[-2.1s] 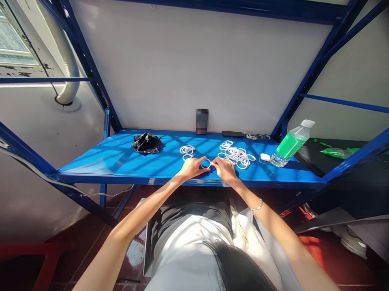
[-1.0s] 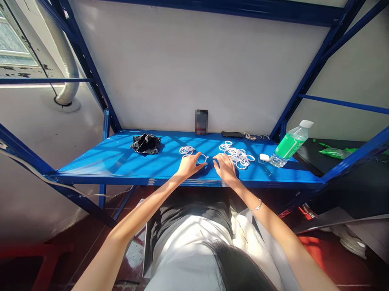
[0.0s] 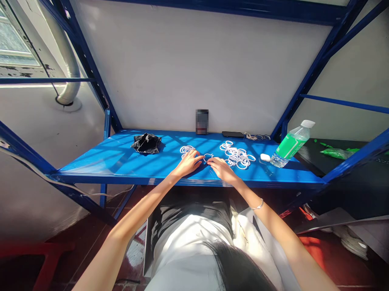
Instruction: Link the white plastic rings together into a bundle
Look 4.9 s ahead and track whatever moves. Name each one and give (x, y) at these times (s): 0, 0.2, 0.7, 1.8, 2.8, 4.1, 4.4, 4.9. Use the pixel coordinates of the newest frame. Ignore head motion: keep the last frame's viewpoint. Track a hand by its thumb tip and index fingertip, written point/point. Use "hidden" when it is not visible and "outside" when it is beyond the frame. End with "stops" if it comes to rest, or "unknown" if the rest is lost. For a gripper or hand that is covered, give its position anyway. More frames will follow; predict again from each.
white plastic ring: (208, 158) (205, 159) (205, 161) (205, 162) (205, 164) (205, 165) (204, 164) (188, 152)
left hand: (201, 161)/(206, 157) (203, 163)/(205, 161) (204, 165)/(203, 165) (207, 167)/(206, 160) (207, 169)/(205, 163) (208, 169)/(204, 164) (207, 168)/(205, 163) (194, 154)/(190, 149)
right hand: (211, 165)/(205, 165) (210, 167)/(203, 166) (213, 163)/(209, 158) (212, 163)/(211, 162) (210, 165)/(211, 166) (212, 164)/(212, 167) (212, 164)/(212, 165) (221, 164)/(217, 159)

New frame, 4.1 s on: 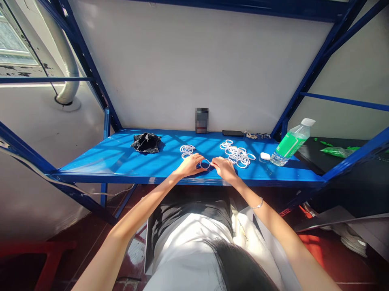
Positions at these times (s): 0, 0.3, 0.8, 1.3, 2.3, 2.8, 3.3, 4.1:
white plastic ring: (205, 164) (204, 163) (188, 151) hidden hidden hidden hidden hidden
white plastic ring: hidden hidden (222, 156) (216, 159) (208, 164) (206, 164) (204, 164) (204, 162)
left hand: (208, 168)/(204, 163) (207, 167)/(205, 162) (194, 153)/(190, 148) (193, 154)/(189, 150) (207, 168)/(206, 165) (207, 168)/(205, 165) (208, 170)/(208, 160) (207, 167)/(206, 158)
right hand: (211, 163)/(212, 166) (212, 163)/(212, 164) (221, 163)/(217, 157) (220, 164)/(211, 159) (217, 163)/(213, 160) (213, 163)/(210, 161) (209, 164)/(207, 164) (209, 163)/(208, 164)

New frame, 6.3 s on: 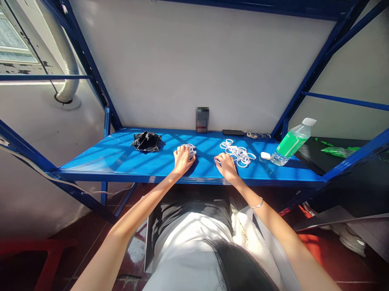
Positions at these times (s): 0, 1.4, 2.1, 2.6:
white plastic ring: (218, 161) (205, 161) stops
left hand: (194, 154)/(191, 149) (208, 166)/(205, 160) stops

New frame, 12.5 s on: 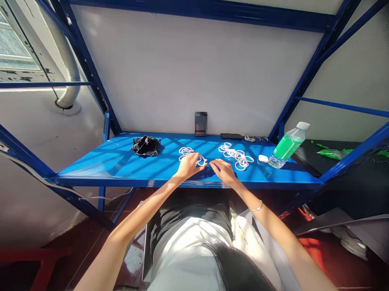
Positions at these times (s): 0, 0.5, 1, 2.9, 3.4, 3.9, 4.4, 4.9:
white plastic ring: (200, 161) (188, 155) hidden hidden hidden hidden hidden hidden
white plastic ring: (227, 145) (226, 142) (224, 139) (198, 159) (199, 161) (200, 160) stops
left hand: (205, 162)/(200, 158) (193, 157)/(189, 151) (194, 155)/(193, 149) (203, 160)/(206, 160) (204, 161)/(206, 158) (207, 163)/(205, 150) (208, 165)/(208, 152) (207, 164)/(207, 155)

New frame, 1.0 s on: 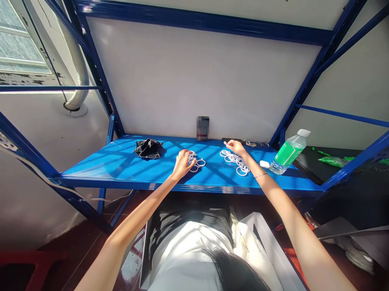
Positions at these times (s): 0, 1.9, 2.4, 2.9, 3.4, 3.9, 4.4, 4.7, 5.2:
white plastic ring: (226, 144) (200, 163) (201, 165) (202, 164) (204, 166) stops
left hand: (196, 159)/(195, 153) (205, 165)/(207, 164) (206, 165)/(207, 162) (208, 168)/(207, 154) (209, 169)/(210, 156) (208, 168)/(208, 159) stops

